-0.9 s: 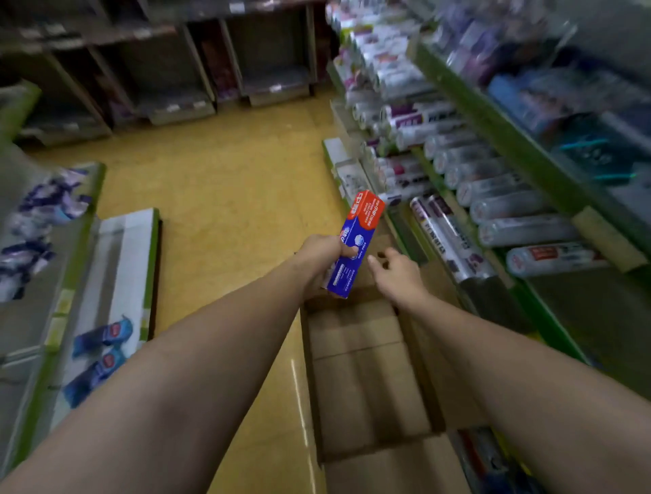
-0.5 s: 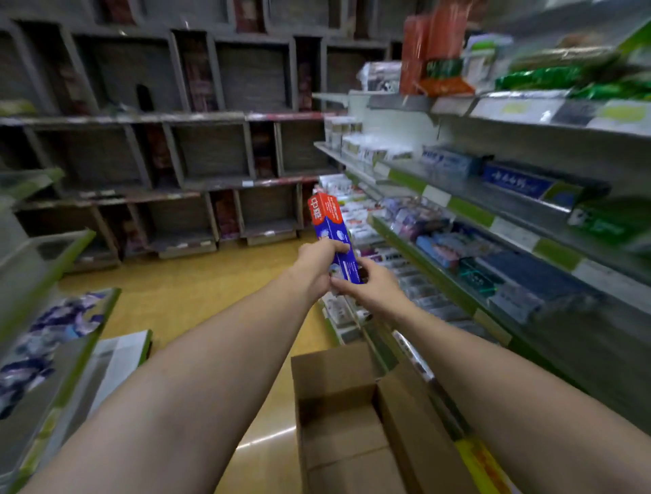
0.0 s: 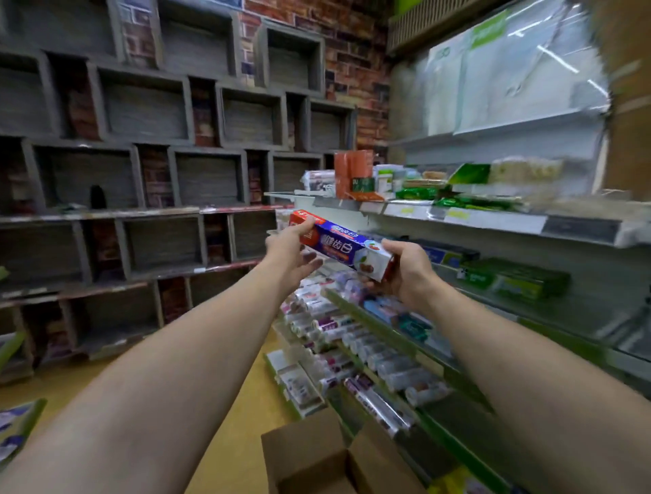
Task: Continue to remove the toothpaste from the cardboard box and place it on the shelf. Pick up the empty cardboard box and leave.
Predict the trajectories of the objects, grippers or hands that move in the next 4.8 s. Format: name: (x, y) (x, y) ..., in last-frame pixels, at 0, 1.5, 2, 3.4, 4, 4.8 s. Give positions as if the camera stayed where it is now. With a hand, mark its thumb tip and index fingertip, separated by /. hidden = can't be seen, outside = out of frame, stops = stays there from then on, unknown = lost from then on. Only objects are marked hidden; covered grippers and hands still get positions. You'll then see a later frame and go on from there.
red and blue toothpaste box: (342, 245) outside hidden hidden hidden hidden
open cardboard box: (336, 471) hidden hidden hidden hidden (363, 493)
left hand: (316, 220)/(303, 231) outside outside outside (465, 240)/(430, 217) (324, 453)/(291, 451)

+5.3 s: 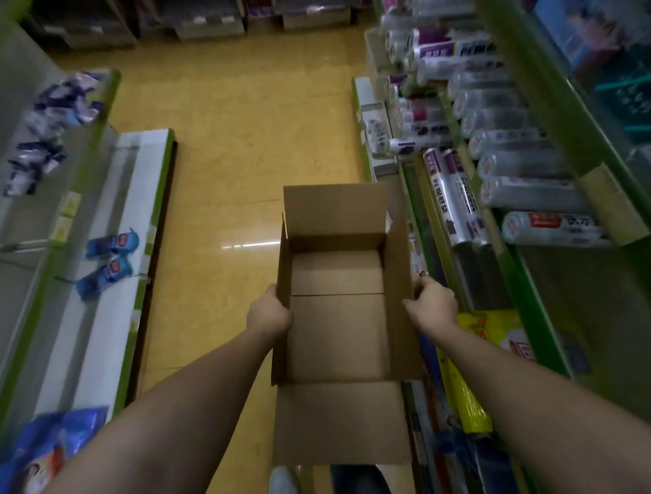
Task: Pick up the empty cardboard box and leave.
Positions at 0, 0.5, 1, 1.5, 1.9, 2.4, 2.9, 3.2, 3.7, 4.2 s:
open cardboard box: (339, 321) (266, 273) (119, 184) (110, 84) outside outside outside outside outside outside
left hand: (288, 310)/(277, 286) (201, 265)/(203, 252) (46, 161)/(60, 149) (39, 54)/(60, 52) outside outside outside outside outside outside
right hand: (406, 301)/(411, 286) (329, 246)/(330, 228) (178, 161)/(186, 146) (157, 49)/(165, 40) outside outside outside outside outside outside

